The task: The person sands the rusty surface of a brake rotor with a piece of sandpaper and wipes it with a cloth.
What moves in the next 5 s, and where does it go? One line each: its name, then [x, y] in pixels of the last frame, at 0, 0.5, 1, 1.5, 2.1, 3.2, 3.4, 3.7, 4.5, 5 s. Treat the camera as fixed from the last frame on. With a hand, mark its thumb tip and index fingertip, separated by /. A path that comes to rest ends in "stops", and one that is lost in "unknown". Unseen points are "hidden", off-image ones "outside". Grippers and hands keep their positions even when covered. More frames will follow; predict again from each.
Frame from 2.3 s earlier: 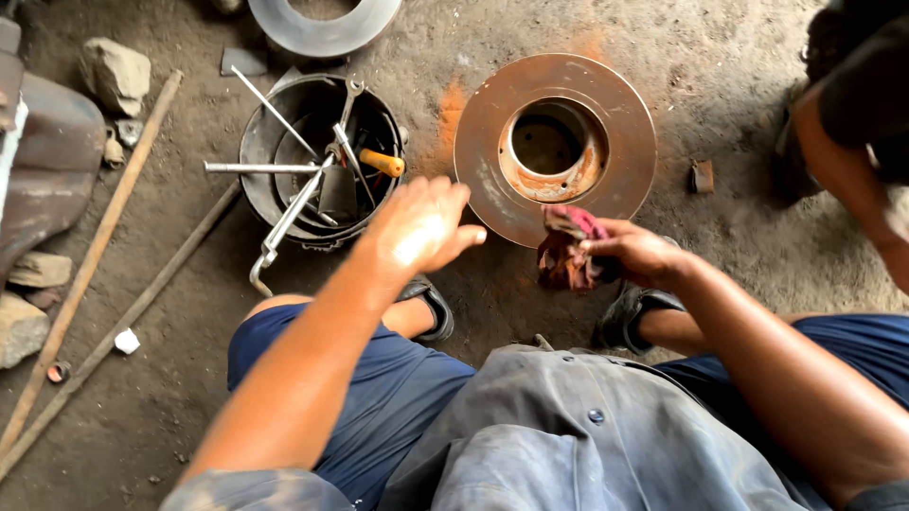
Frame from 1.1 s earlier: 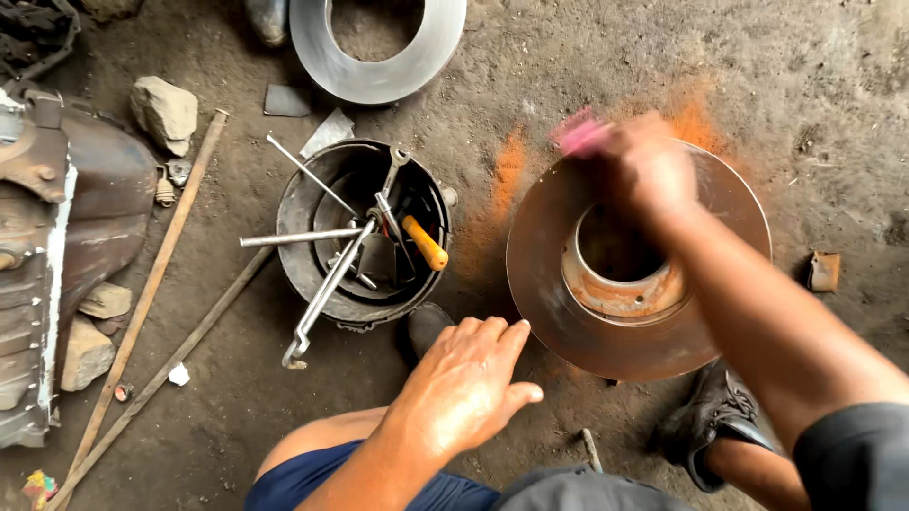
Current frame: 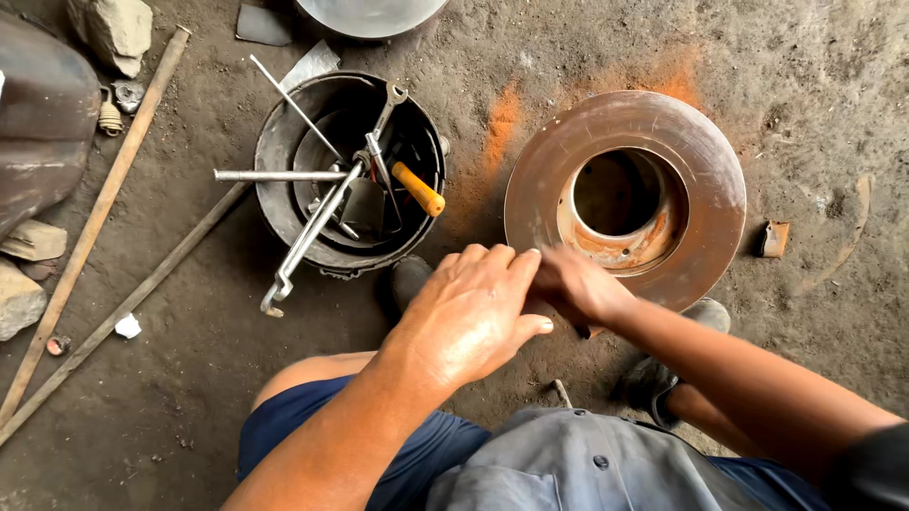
dark red cloth rag: [547, 288] [693, 135] [718, 180] [577, 291] [715, 149] [565, 357] stops
folded piece of rust-stained sandpaper: [591, 331] [591, 331] [591, 331] [591, 331] [591, 331] [591, 331] [608, 313] [645, 299] [771, 253] [767, 233]
left hand: [545, 328]/[525, 261] [536, 332]/[522, 259] [538, 339]/[534, 260] [555, 348]/[550, 278] [565, 339]/[552, 271] [593, 333]/[584, 271] [585, 360]/[569, 317] [558, 369]/[541, 324] [552, 303]/[529, 262] [535, 283]/[522, 246]
right hand: [553, 282]/[537, 276] [678, 129]/[693, 118] [708, 196]/[709, 179] [569, 306]/[580, 287] [722, 159]/[734, 144] [602, 337]/[587, 316] [622, 288]/[617, 271] [604, 269]/[605, 248] [730, 259]/[742, 252] [753, 251]/[766, 226]

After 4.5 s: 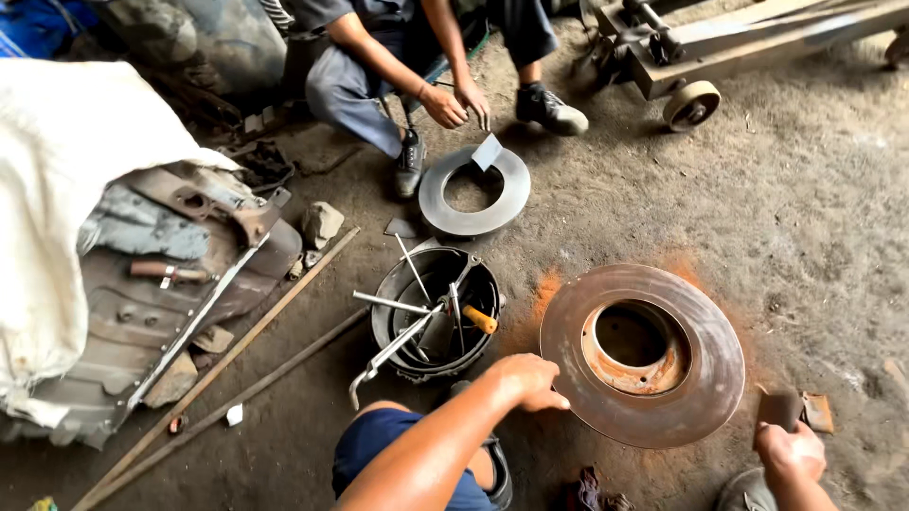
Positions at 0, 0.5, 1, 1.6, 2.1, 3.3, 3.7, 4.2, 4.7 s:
folded piece of rust-stained sandpaper: [778, 413] [754, 383] [661, 400] [666, 337] [679, 321] [701, 382] [719, 329] [710, 348] [699, 357]
left hand: [565, 407]/[548, 381] [554, 397]/[545, 375] [576, 365]/[554, 329] [564, 366]/[547, 328] [565, 363]/[548, 325] [572, 361]/[554, 324] [584, 377]/[569, 335] [586, 384]/[571, 344] [586, 374]/[569, 334]
right hand: [742, 418]/[756, 417] [748, 399]/[754, 380] [656, 436]/[672, 400] [643, 386]/[679, 347] [649, 371]/[690, 334] [657, 418]/[714, 385] [684, 373]/[731, 341] [666, 386]/[720, 358] [659, 401]/[709, 358]

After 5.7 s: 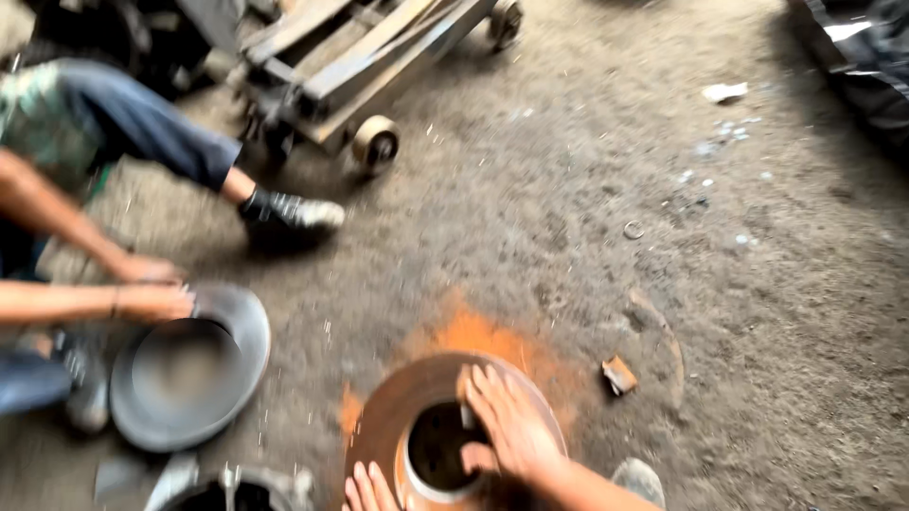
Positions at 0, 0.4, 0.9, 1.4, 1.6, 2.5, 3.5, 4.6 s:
folded piece of rust-stained sandpaper: [472, 395] [504, 492] [502, 486] [490, 457] [513, 499] [459, 395] [468, 378] [473, 403]
right hand: [469, 465]/[479, 393] outside/[496, 468] outside/[499, 458] outside/[489, 434] outside/[514, 478] [462, 459]/[465, 385] [470, 446]/[479, 373] [474, 472]/[479, 393]

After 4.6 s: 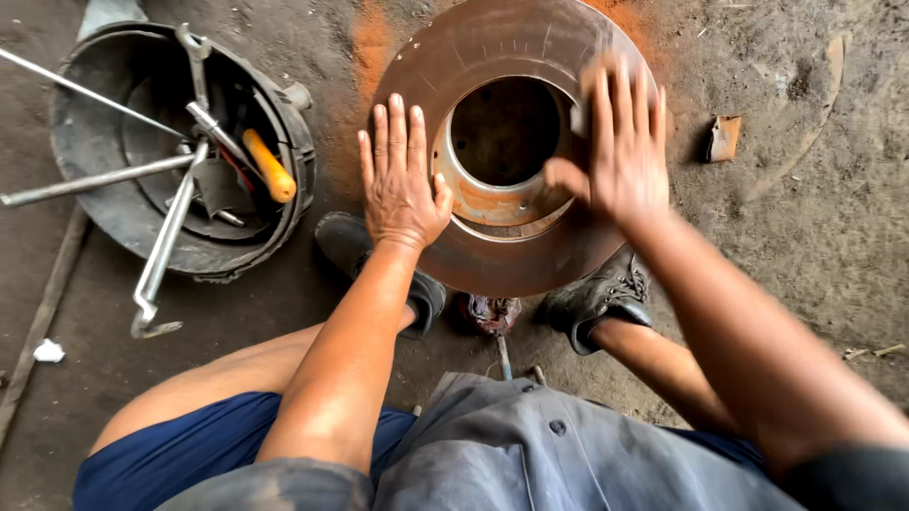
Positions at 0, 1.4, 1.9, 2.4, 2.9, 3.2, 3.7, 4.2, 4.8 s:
folded piece of rust-stained sandpaper: [591, 97] [576, 89] [575, 34] [569, 32] [574, 118] [573, 146] [576, 68] [594, 52] [595, 57]
right hand: [543, 179]/[604, 87] [540, 160]/[594, 66] [528, 116]/[590, 28] [529, 118]/[587, 30] [546, 195]/[588, 102] [543, 215]/[587, 126] [532, 144]/[590, 58] [544, 130]/[609, 47] [547, 136]/[611, 56]

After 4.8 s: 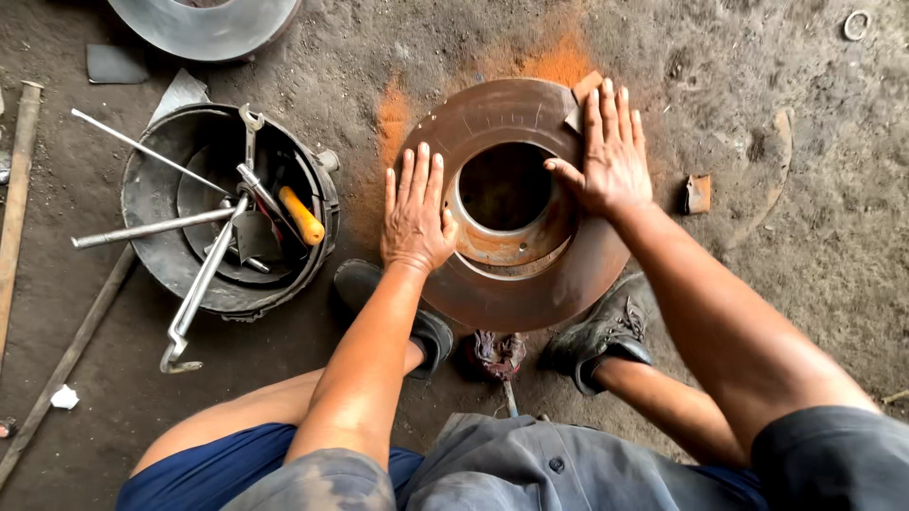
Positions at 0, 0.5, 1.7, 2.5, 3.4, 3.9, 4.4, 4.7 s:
folded piece of rust-stained sandpaper: [585, 104] [583, 135] [596, 114] [592, 147] [584, 169] [585, 161] [584, 223] [591, 205]
right hand: [546, 173]/[600, 102] [548, 207]/[596, 134] [554, 182]/[613, 115] [550, 216]/[603, 146] [552, 227]/[596, 154] [548, 216]/[601, 146] [554, 280]/[597, 210] [554, 258]/[603, 192]

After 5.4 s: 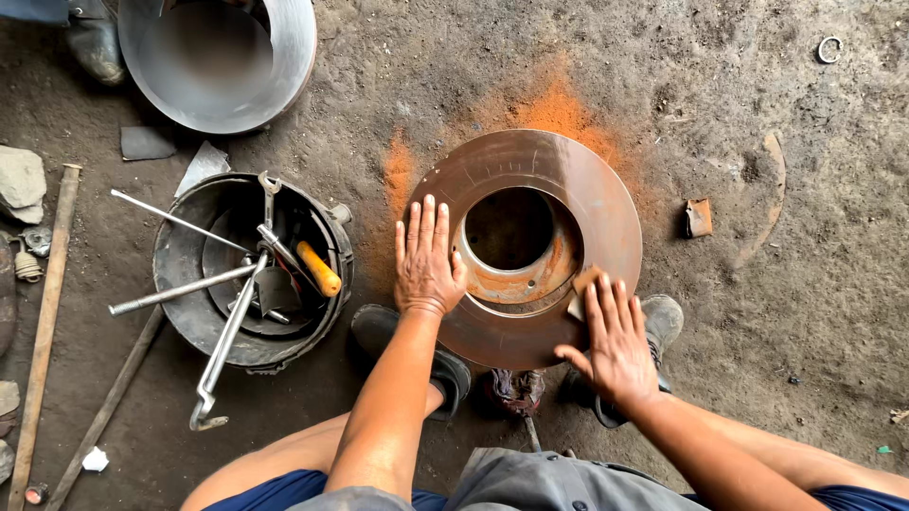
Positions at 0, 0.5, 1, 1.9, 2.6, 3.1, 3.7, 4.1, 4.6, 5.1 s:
folded piece of rust-stained sandpaper: [587, 292] [565, 154] [579, 295] [586, 261] hidden hidden hidden hidden hidden hidden
left hand: [453, 254]/[440, 201] [454, 255]/[441, 202] [454, 253]/[440, 199] [455, 253]/[436, 200] [462, 266]/[443, 213] [461, 262]/[446, 208] [460, 256]/[445, 202] [456, 257]/[444, 204] [476, 249]/[412, 213] [469, 257]/[400, 224]
right hand: [554, 343]/[594, 276] [536, 216]/[578, 145] [553, 346]/[589, 280] [558, 309]/[592, 245] [563, 225]/[598, 169] [556, 177]/[588, 118] [574, 226]/[611, 171] [551, 177]/[590, 113] [576, 213]/[611, 163] [583, 218]/[617, 168]

